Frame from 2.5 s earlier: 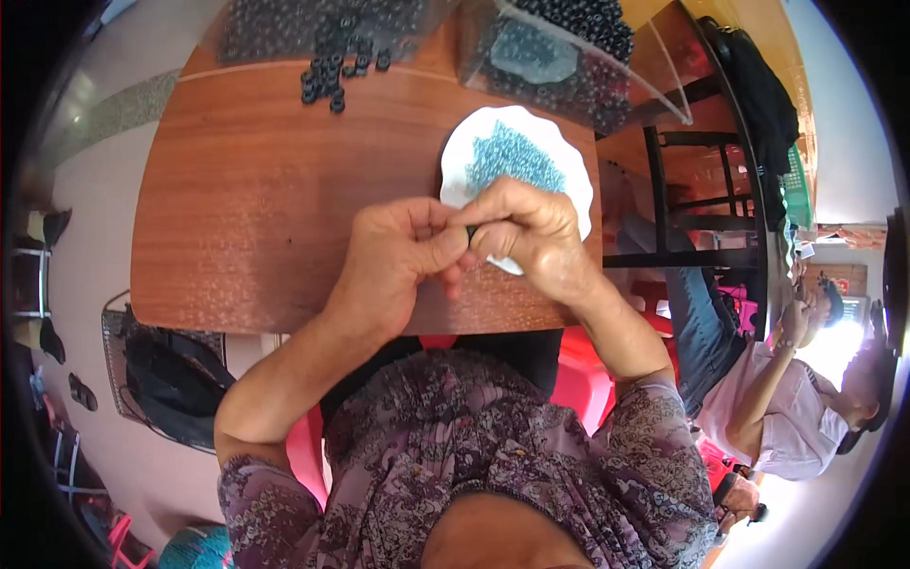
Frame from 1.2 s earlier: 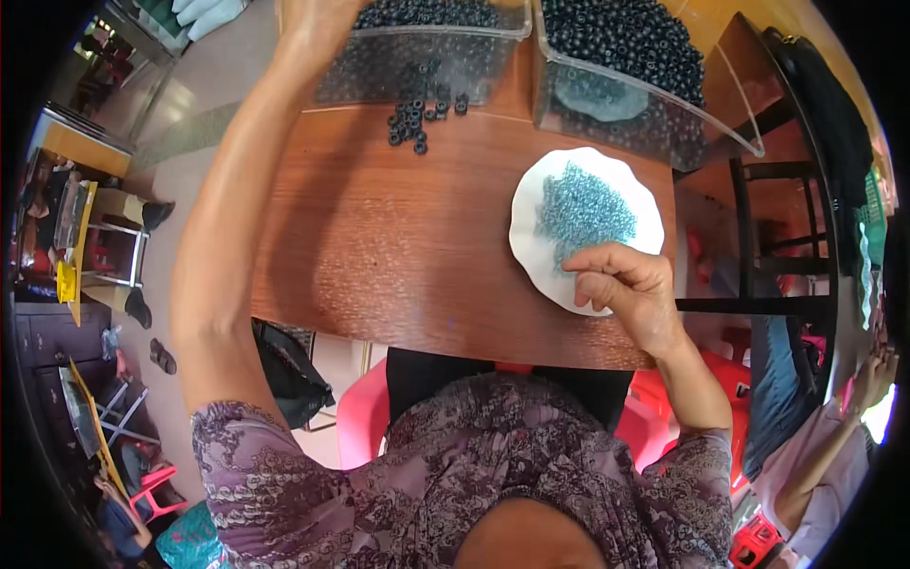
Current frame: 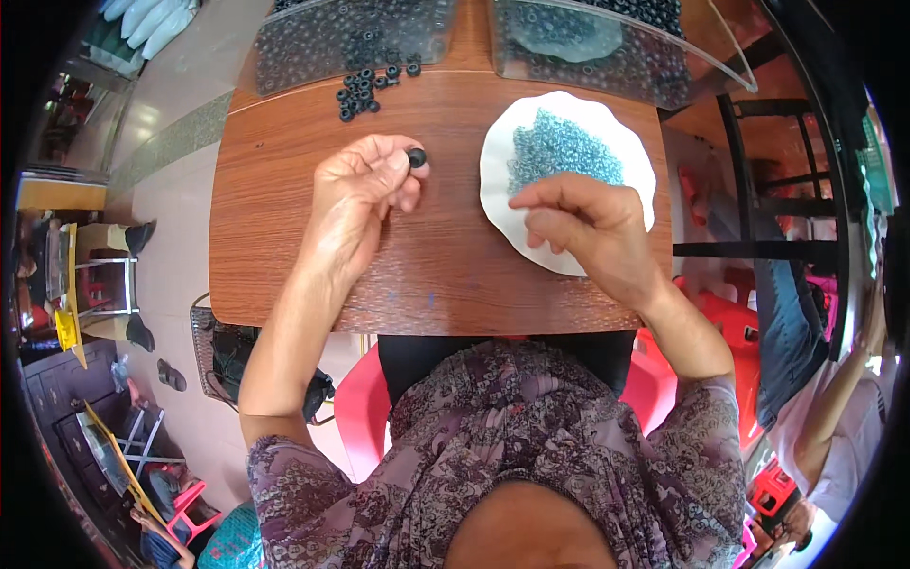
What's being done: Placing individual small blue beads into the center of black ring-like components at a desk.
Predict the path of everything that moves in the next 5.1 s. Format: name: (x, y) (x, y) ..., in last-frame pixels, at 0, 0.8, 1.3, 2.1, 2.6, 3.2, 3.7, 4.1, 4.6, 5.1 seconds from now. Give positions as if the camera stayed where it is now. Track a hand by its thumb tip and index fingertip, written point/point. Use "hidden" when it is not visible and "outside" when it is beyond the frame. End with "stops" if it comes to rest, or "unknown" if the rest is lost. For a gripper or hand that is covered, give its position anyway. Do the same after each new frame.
black ring: (415, 158) (479, 204) (489, 209) (469, 192) (452, 204) (453, 207) (452, 207) (452, 207) (456, 208) (523, 178)
left hand: (406, 150)/(417, 149) (462, 189)/(482, 198) (466, 194)/(495, 205) (461, 187)/(482, 182) (442, 203)/(462, 199) (442, 206)/(462, 202) (439, 206)/(460, 200) (439, 206)/(460, 201) (450, 211)/(466, 199) (528, 189)/(531, 168)
right hand: (531, 223)/(513, 210) (502, 202)/(496, 191) (507, 209)/(492, 195) (532, 192)/(522, 181) (556, 226)/(542, 224) (563, 217)/(548, 210) (547, 217)/(545, 210) (552, 209)/(550, 202) (550, 209)/(549, 196) (543, 205)/(542, 188)

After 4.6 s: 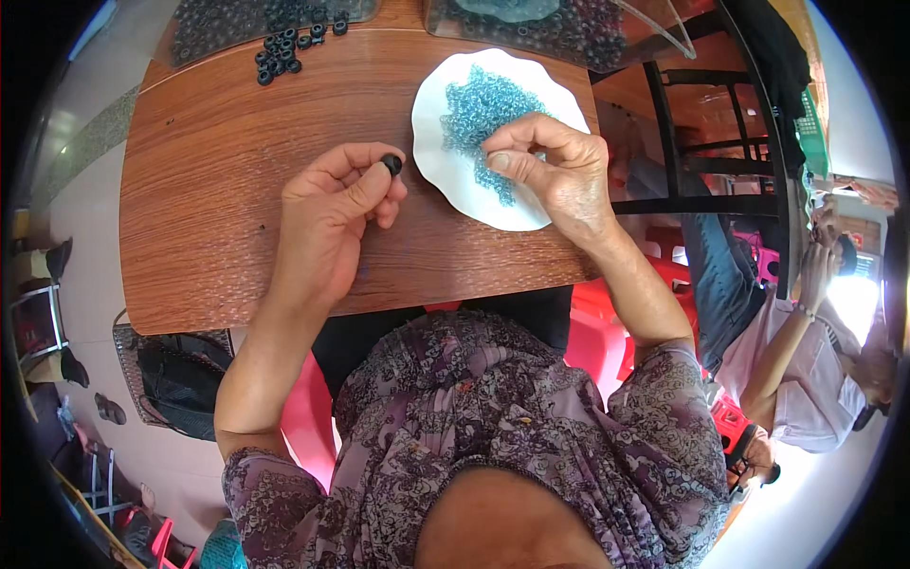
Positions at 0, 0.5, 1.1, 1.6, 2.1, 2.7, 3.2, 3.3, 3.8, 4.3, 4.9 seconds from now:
black ring: (391, 165) (466, 129) (439, 127) (397, 109) (357, 95) (405, 146) (404, 160) (382, 150) (336, 146) (331, 146) (325, 142)
small blue bead: (485, 155) (479, 146) (454, 161) hidden hidden (420, 144) hidden hidden hidden hidden hidden
left hand: (385, 168)/(401, 156) (472, 141)/(474, 119) (443, 132)/(442, 127) (362, 90)/(360, 86) (354, 104)/(356, 92) (400, 150)/(409, 136) (401, 166)/(410, 148) (382, 152)/(396, 142) (320, 143)/(340, 143) (316, 147)/(337, 138) (309, 141)/(333, 135)
right hand: (490, 164)/(489, 151) (487, 158)/(485, 140) (481, 170)/(473, 166) (482, 154)/(483, 155) (474, 153)/(475, 142) (428, 156)/(431, 134) (415, 163)/(429, 146) (399, 157)/(409, 144) (340, 35)/(336, 28) (328, 49)/(333, 47) (354, 65)/(357, 74)

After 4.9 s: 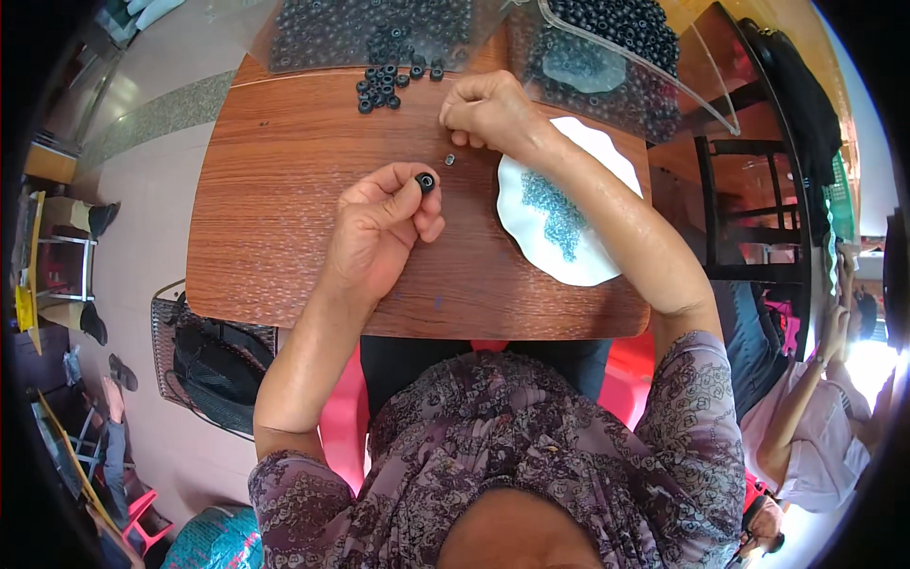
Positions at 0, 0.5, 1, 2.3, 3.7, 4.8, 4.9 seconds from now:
black ring: (425, 182) (423, 184) (452, 192) (512, 213) hidden hidden hidden
small black plug: hidden (455, 136) (466, 186) (524, 214) hidden hidden hidden
left hand: (412, 178)/(432, 177) (412, 179)/(430, 181) (436, 188)/(454, 185) (507, 208)/(515, 202) outside (403, 103)/(411, 94) (403, 103)/(409, 90)
right hand: (449, 114)/(450, 123) (464, 125)/(450, 130) (481, 184)/(466, 177) (529, 214)/(512, 191) (564, 214)/(549, 197) (471, 173)/(462, 165) (471, 173)/(460, 165)

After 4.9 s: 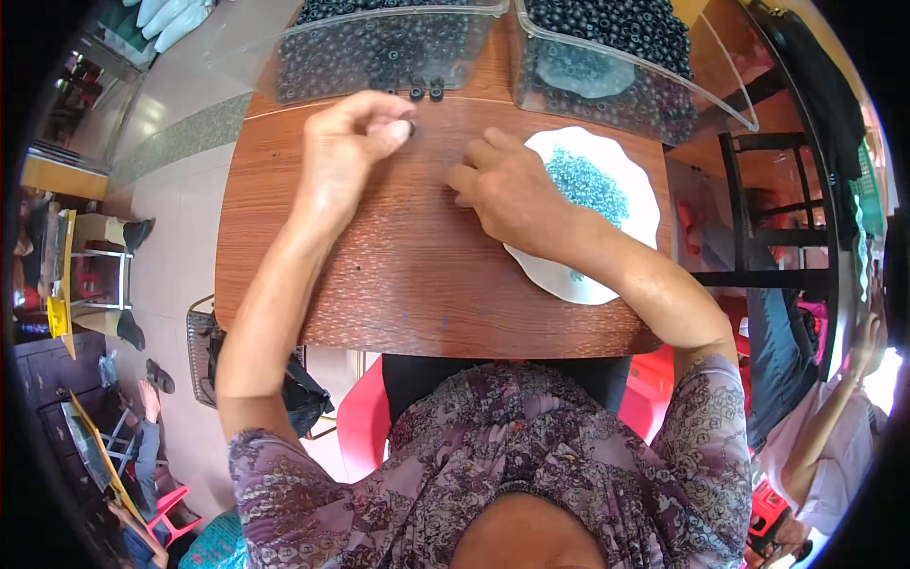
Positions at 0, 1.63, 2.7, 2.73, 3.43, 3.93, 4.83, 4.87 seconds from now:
black ring: (409, 127) (451, 210) (455, 285) (456, 285) (496, 276) (476, 214) (464, 195) (464, 196)
small blue bead: (446, 185) (471, 210) hidden hidden hidden hidden hidden hidden
left hand: (398, 129)/(403, 115) (439, 208)/(457, 195) (454, 287)/(462, 268) (455, 292)/(464, 273) (488, 278)/(506, 268) (466, 210)/(483, 211) (449, 188)/(468, 192) (450, 189)/(468, 194)
right hand: (473, 192)/(460, 185) (482, 215)/(478, 199) (470, 290)/(490, 281) (469, 296)/(490, 286) (506, 288)/(515, 291) (635, 197)/(640, 191) (578, 25)/(567, 28) (566, 36)/(555, 41)

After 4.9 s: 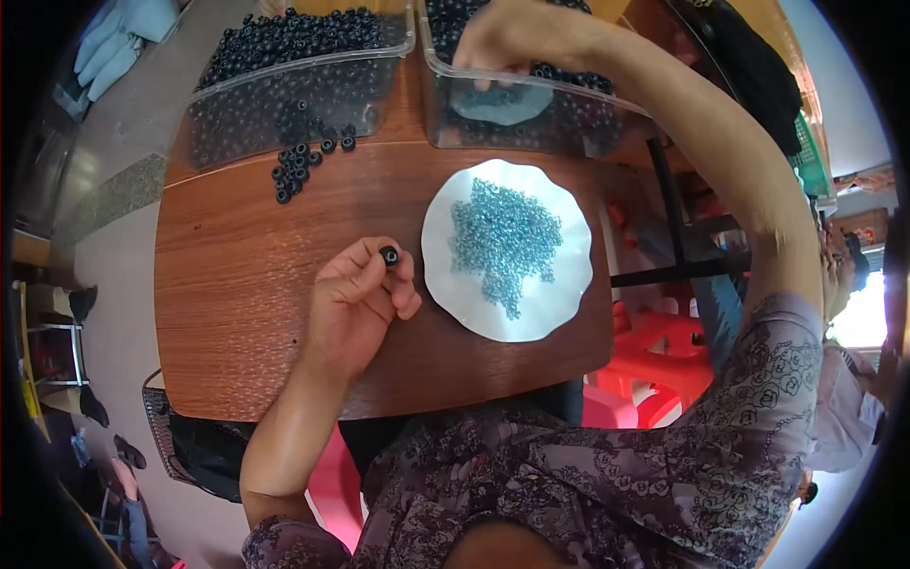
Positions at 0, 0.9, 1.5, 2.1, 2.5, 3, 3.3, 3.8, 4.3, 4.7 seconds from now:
black ring: (388, 256) (402, 269) (410, 271) (406, 275) (406, 269) (406, 261) (445, 297) (451, 308) (457, 318) (468, 333)
small black plug: hidden hidden hidden hidden hidden hidden (479, 289) (476, 319) (471, 321) (477, 341)
left hand: (372, 251)/(392, 252) (388, 265)/(411, 265) (392, 269)/(412, 266) (394, 271)/(411, 265) (393, 265)/(414, 265) (391, 261)/(410, 254) (429, 300)/(447, 288) unknown
right hand: (481, 65)/(469, 71) (446, 134)/(446, 141) (486, 138)/(483, 127) (491, 146)/(480, 136) (478, 115)/(477, 110) (547, 167)/(540, 149) (486, 302)/(484, 274) (479, 334)/(485, 312) (471, 340)/(481, 317) (479, 358)/(466, 314)

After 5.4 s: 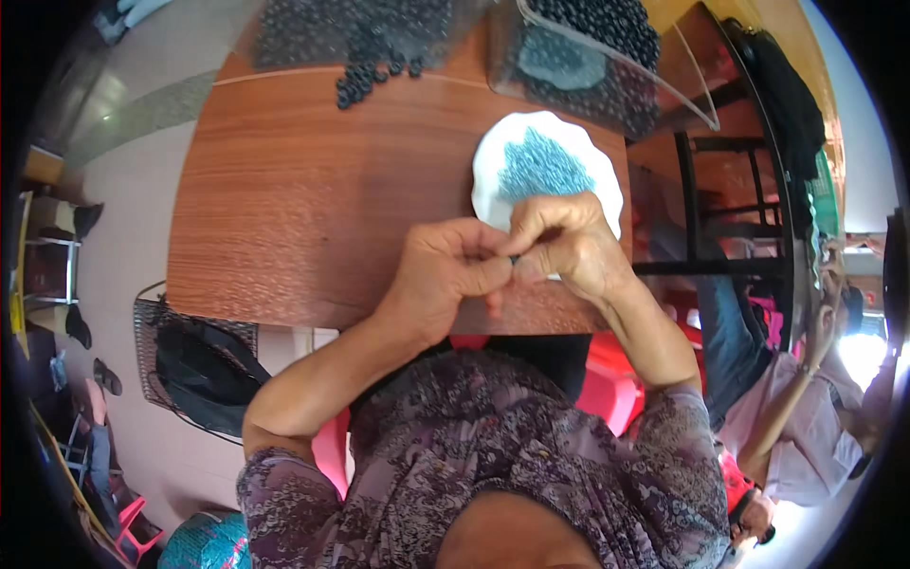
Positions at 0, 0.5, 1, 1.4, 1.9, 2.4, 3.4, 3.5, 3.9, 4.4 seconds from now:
black ring: (512, 262) (445, 100) hidden hidden hidden hidden hidden hidden hidden hidden
black ring: hidden hidden hidden hidden hidden (347, 144) (332, 151) (333, 152) (381, 175) (393, 193)
small pile of black rings: (365, 78) (365, 78) (365, 78) (364, 77) (378, 105) (390, 132) stops
left hand: (510, 261)/(516, 254) (440, 108)/(436, 87) outside (358, 94)/(347, 63) (381, 127)/(379, 86) (340, 171)/(335, 117) (325, 152)/(328, 140) (327, 160)/(329, 147) (372, 173)/(384, 161) (377, 193)/(391, 177)
right hand: (519, 278)/(513, 251) (534, 230)/(520, 194) (536, 172)/(526, 148) (412, 99)/(391, 69) (398, 116)/(400, 100) (455, 117)/(443, 98) (453, 160)/(441, 149) (445, 164)/(432, 150) (401, 180)/(386, 155) (411, 199)/(400, 178)

